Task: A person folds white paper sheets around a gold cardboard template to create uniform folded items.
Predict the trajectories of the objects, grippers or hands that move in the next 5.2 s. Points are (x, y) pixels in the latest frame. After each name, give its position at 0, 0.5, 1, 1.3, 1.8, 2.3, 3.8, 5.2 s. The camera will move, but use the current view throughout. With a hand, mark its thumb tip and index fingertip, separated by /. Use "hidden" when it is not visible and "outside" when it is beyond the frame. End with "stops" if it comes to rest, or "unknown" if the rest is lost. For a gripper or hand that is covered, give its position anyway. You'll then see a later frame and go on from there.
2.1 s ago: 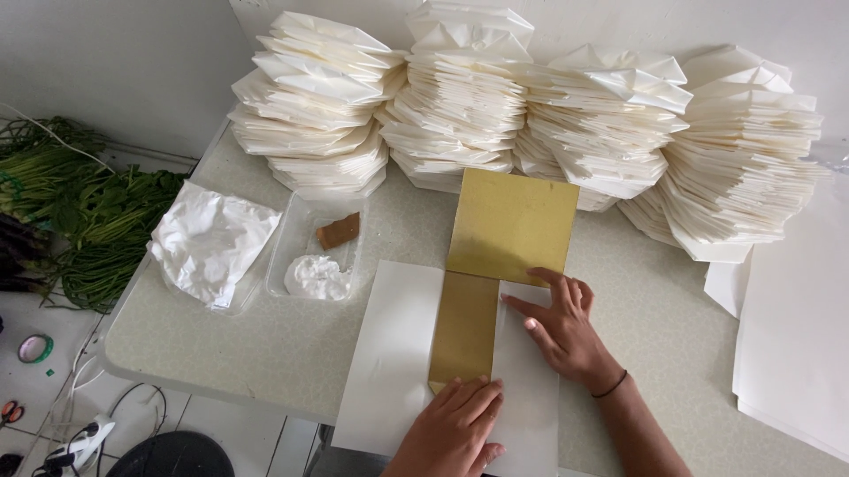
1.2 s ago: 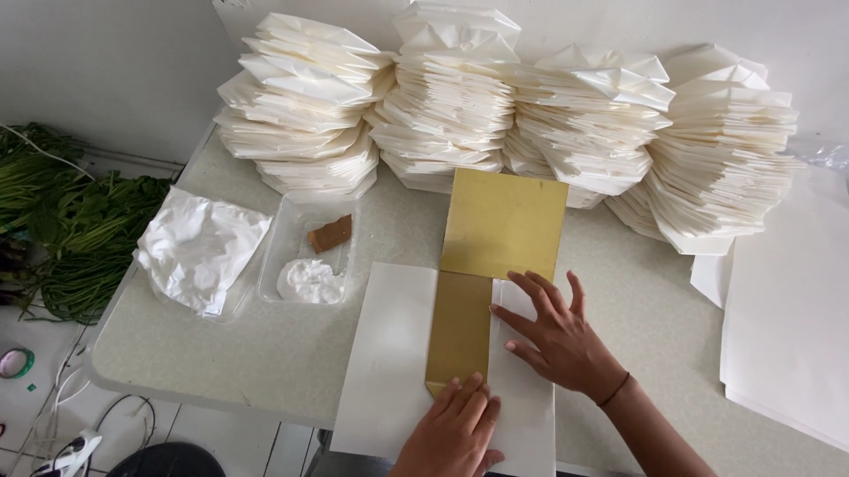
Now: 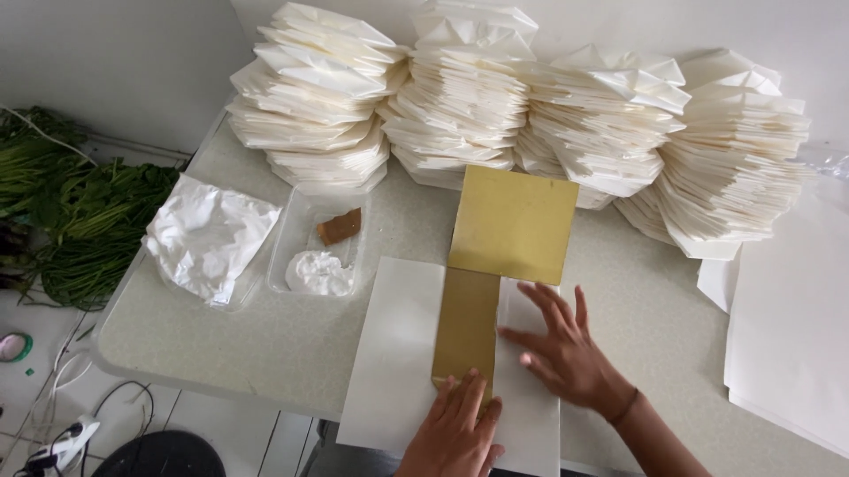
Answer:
white paper sheet: (451, 371) (451, 369) (452, 366) (452, 368) (451, 368) (416, 372) (416, 372) (459, 367)
left hand: (497, 450)/(494, 403) (496, 452)/(496, 403) (500, 453)/(498, 400) (498, 451)/(494, 412) (510, 453)/(502, 381) (360, 396)/(342, 332) (306, 359)/(307, 335) (470, 402)/(478, 388)
right hand: (520, 358)/(498, 335) (521, 393)/(495, 363) (528, 414)/(497, 389) (525, 392)/(501, 361) (516, 420)/(492, 384) (449, 350)/(441, 313) (533, 373)/(488, 348) (521, 445)/(498, 408)

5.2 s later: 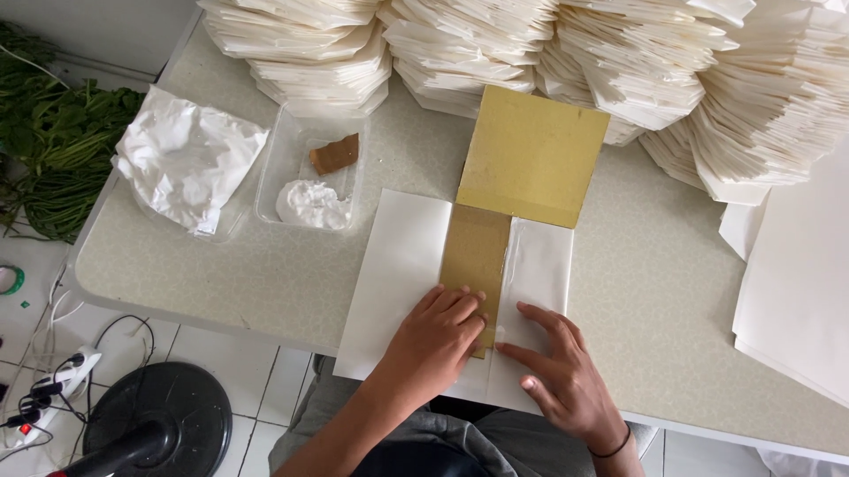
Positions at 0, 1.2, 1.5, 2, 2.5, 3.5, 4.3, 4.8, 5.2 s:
white paper sheet: (462, 302) (459, 299) (459, 299) (462, 298) (478, 301) (497, 310) (510, 310) (506, 310) (504, 306)
left hand: (471, 337)/(480, 324) (473, 341)/(482, 320) (474, 341)/(484, 317) (476, 339)/(485, 317) (421, 321)/(409, 279) (390, 278)/(399, 251) (496, 289)/(498, 244) (521, 298)/(522, 232) (525, 295)/(534, 238)
right hand: (523, 379)/(500, 344) (526, 392)/(504, 347) (506, 423)/(492, 379) (506, 424)/(493, 379) (572, 407)/(554, 351) (555, 319)/(577, 271) (548, 319)/(572, 272) (543, 319)/(569, 271) (538, 316)/(579, 268)

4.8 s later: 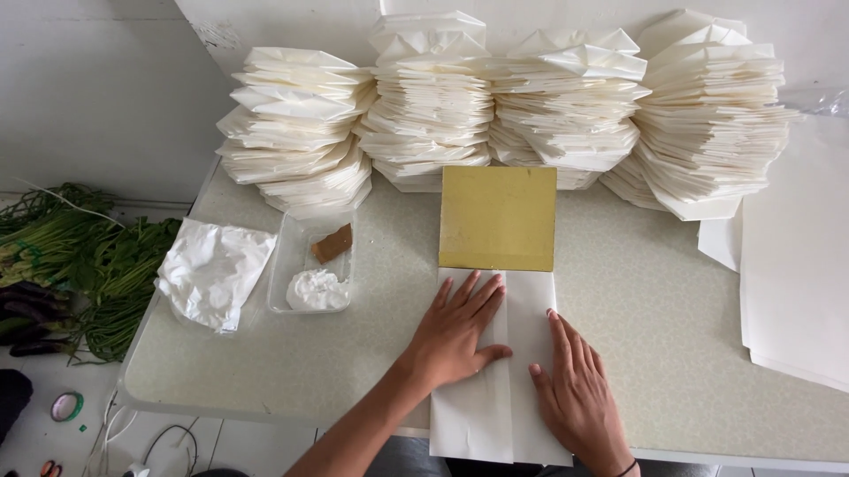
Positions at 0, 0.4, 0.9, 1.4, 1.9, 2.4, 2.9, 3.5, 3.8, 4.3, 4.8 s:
white paper sheet: (499, 363) (496, 360) (491, 369) (487, 388) (485, 396) (476, 403) (478, 380) stops
gold cardboard template: (497, 223) (497, 223) (477, 232) (467, 254) (472, 262) (472, 270) (473, 250) stops
left hand: (512, 350)/(501, 287) (514, 346)/(513, 291) outside/(530, 416) outside outside/(472, 431) outside/(464, 437) (430, 441)/(459, 419) (441, 420)/(451, 431) (460, 405)/(457, 404) (471, 415)/(470, 379) (455, 377)/(462, 342)
right hand: (534, 366)/(549, 316) (530, 364)/(557, 311) (525, 370)/(546, 315) (533, 383)/(542, 330) (538, 425)/(543, 365) outside/(519, 418) (539, 471)/(507, 393) (510, 430)/(514, 371) (482, 459)/(499, 426) (445, 460)/(485, 398) (434, 443)/(466, 377)

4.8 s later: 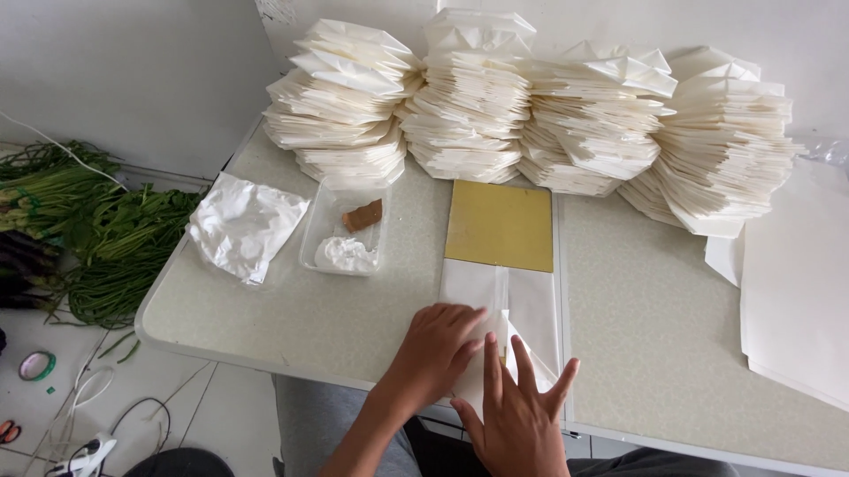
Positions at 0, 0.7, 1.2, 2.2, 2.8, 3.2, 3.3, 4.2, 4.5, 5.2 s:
left hand: (477, 340)/(485, 310) (502, 316)/(507, 323) (505, 309)/(515, 313) (469, 335)/(491, 317) (496, 357)/(496, 312) (496, 368)/(501, 322) (498, 368)/(502, 324) (497, 428)/(494, 427) (495, 438)/(493, 437) (472, 403)/(483, 360)
right hand: (452, 400)/(490, 337) (456, 396)/(504, 336) (502, 392)/(532, 328) (509, 372)/(525, 313) (501, 375)/(515, 317) (500, 378)/(513, 318) (505, 385)/(520, 323) (524, 399)/(524, 352) (520, 397)/(526, 349) (500, 395)/(515, 347)

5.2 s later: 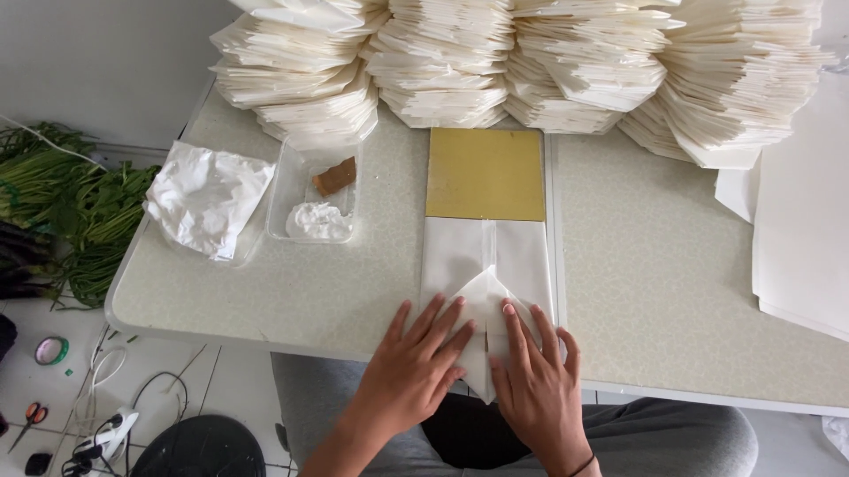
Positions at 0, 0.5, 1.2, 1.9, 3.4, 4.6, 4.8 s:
left hand: (464, 368)/(473, 323) (474, 418)/(474, 333) (469, 286)/(480, 277) (476, 285)/(485, 279) (474, 279)/(479, 273) (474, 279)/(478, 282) (477, 281)/(479, 281)
right hand: (492, 358)/(507, 308) (491, 399)/(497, 330) (492, 294)/(510, 237) (490, 296)/(499, 247) (493, 287)/(498, 247) (499, 308)/(502, 256) (494, 289)/(506, 241)

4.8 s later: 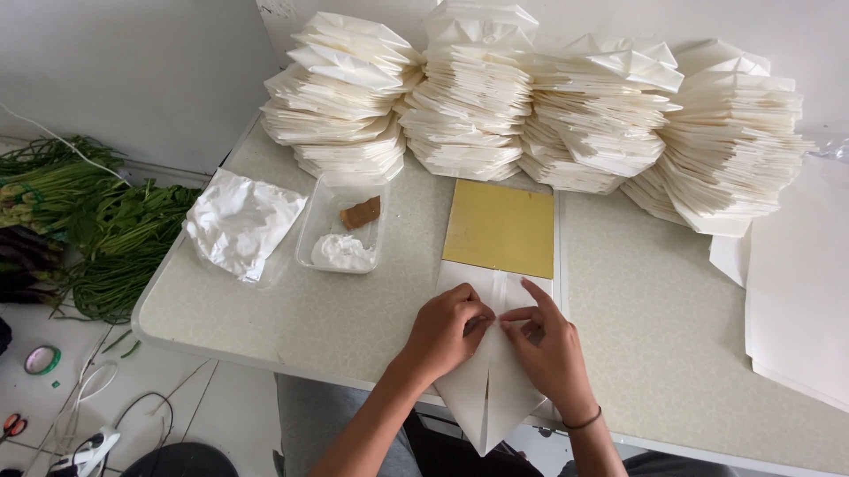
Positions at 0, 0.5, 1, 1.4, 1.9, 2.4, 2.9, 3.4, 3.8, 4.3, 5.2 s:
left hand: (490, 319)/(492, 320) (482, 330)/(491, 320) (486, 349)/(484, 341) (487, 336)/(484, 335) (469, 330)/(473, 337) (466, 348)/(473, 350) (467, 372)/(477, 354) (469, 419)/(482, 365) (471, 402)/(491, 390) (481, 412)/(491, 396) (482, 373)/(482, 341)
right hand: (506, 328)/(518, 284) (494, 324)/(493, 283) (496, 335)/(503, 285) (505, 349)/(506, 300) (511, 351)/(507, 312) (516, 361)/(501, 328) (508, 385)/(491, 368) (490, 444)/(489, 375) (509, 414)/(493, 382) (509, 415)/(501, 395) (489, 375)/(511, 316)

